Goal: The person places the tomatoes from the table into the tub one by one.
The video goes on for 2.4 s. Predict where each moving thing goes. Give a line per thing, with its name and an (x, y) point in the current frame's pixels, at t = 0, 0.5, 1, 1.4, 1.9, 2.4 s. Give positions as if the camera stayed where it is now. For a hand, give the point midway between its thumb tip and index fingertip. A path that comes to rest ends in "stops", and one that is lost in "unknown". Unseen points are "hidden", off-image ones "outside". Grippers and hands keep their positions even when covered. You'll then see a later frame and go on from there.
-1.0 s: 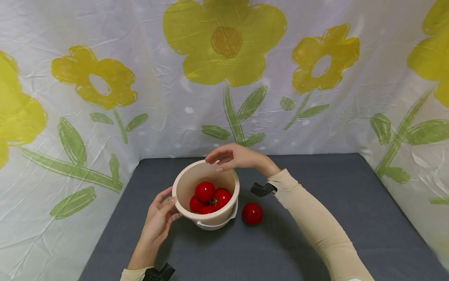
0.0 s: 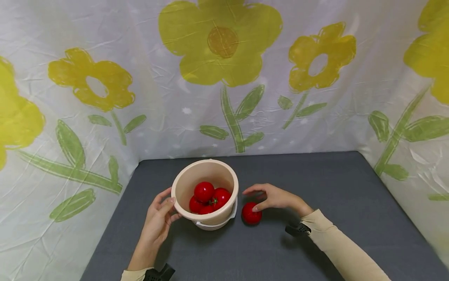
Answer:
red tomato: (252, 213) (252, 213) (252, 195) (235, 175) (206, 178) (200, 188)
right hand: (244, 200) (244, 211) (245, 192) (229, 171) (200, 174) (192, 185)

